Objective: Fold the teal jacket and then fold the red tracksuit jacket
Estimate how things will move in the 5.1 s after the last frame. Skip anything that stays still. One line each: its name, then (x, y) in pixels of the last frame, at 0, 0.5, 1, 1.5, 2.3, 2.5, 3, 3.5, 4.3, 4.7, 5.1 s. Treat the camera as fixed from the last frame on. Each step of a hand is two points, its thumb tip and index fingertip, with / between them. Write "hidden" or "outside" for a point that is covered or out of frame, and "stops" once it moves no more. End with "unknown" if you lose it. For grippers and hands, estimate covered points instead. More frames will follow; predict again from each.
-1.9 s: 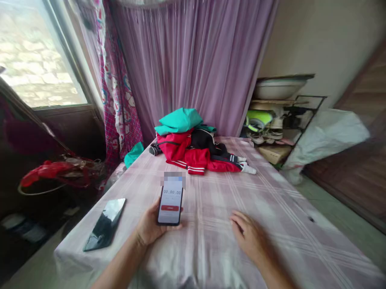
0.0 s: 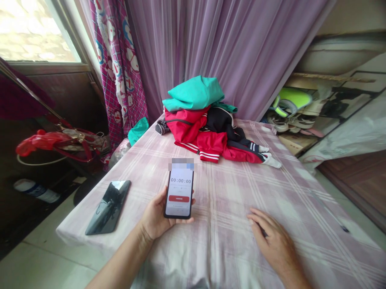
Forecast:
smartphone with light-coloured back: (180, 191) (194, 190) (201, 189) (191, 179) (172, 177) (172, 177) (172, 178) (167, 172) (155, 156) (144, 150) (142, 155)
left hand: (168, 188)/(186, 186) (180, 188)/(204, 187) (184, 187)/(209, 187) (175, 178)/(196, 177) (162, 175)/(179, 171) (161, 175)/(179, 172) (161, 174)/(179, 172) (157, 168)/(172, 166) (148, 149)/(158, 152) (147, 154)/(142, 153) (145, 158)/(137, 158)

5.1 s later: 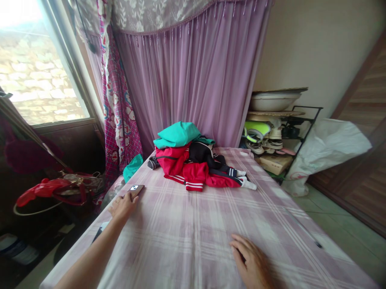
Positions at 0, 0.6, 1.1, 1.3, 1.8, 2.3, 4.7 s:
teal jacket: (179, 134) (179, 134) (179, 134) (179, 134) (179, 134) (181, 133) (274, 235)
left hand: (138, 194)/(131, 195) (135, 197)/(129, 196) (130, 206)/(126, 200) (128, 208)/(125, 201) (174, 163)/(170, 153) (177, 141)/(176, 142) (245, 232)/(243, 233)
right hand: (235, 247)/(229, 245) (249, 222)/(244, 221) (253, 220)/(246, 217) (253, 220)/(245, 217) (253, 220)/(245, 217) (253, 220)/(245, 216) (264, 236)/(255, 223)

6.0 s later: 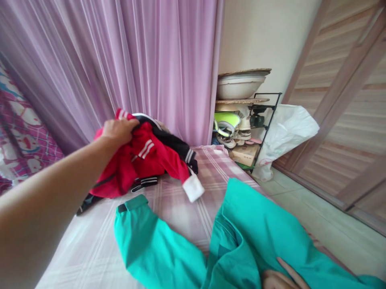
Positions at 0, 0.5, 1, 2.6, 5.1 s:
teal jacket: hidden hidden hidden outside (171, 254)
red and black tracksuit clothes: (138, 158) (128, 172) (126, 173) (71, 210) (71, 210)
left hand: (130, 131)/(135, 124) (140, 169)/(143, 159) (154, 175)/(158, 171) outside/(114, 254) unknown

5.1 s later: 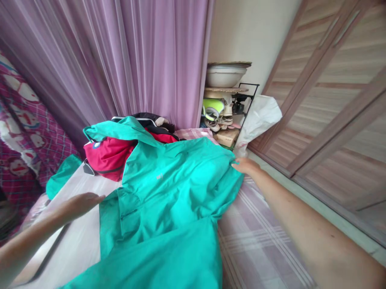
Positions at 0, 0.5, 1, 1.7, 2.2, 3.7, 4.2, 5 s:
teal jacket: (169, 197) (163, 196) (154, 196) (152, 194) (150, 196) (147, 191) (149, 189) (152, 189)
right hand: (231, 164)/(235, 164) (238, 176)/(233, 175) (238, 199)/(232, 199) (243, 195)/(245, 190) (235, 193)/(232, 194) (240, 198)/(240, 197) (265, 193)/(256, 192) (266, 193)/(261, 185)

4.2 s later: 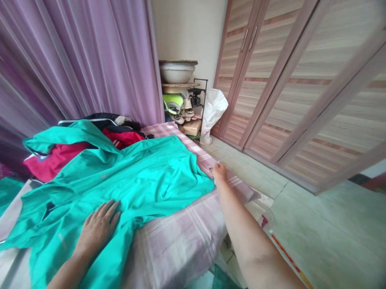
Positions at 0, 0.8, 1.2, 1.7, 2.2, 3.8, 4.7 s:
teal jacket: (118, 186) (120, 185) (120, 190) (147, 198) (141, 192) (138, 193) (143, 182)
left hand: (117, 215)/(118, 202) (116, 216)/(117, 203) (93, 227)/(95, 214) (103, 240)/(108, 231) (77, 168)/(70, 171) (93, 252)/(102, 250) (68, 170)/(78, 167)
right hand: (215, 164)/(210, 166) (215, 164)/(212, 160) (188, 163)/(191, 157) unknown

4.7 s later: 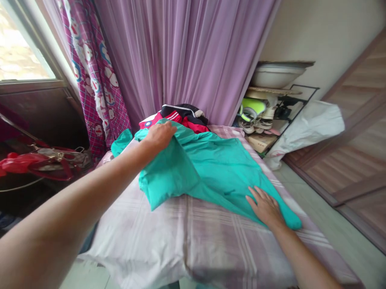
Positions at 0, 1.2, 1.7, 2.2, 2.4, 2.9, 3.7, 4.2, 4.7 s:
teal jacket: (202, 169) (202, 179) (196, 170) (197, 173) (197, 173) (199, 174) (193, 170) stops
left hand: (168, 135)/(171, 136) (143, 191)/(145, 190) (151, 174)/(146, 166) (141, 183)/(139, 184) (141, 195)/(141, 194) (140, 192)/(141, 187) (141, 182)/(138, 184) (181, 195)/(184, 187) (180, 184)/(180, 174)
right hand: (248, 196)/(247, 187) (286, 205)/(285, 209) (254, 181)/(249, 172) (236, 194)/(232, 190) (234, 181)/(232, 185) (168, 162)/(167, 158) (236, 138)/(237, 136) (225, 170)/(222, 169) (241, 199)/(238, 188)

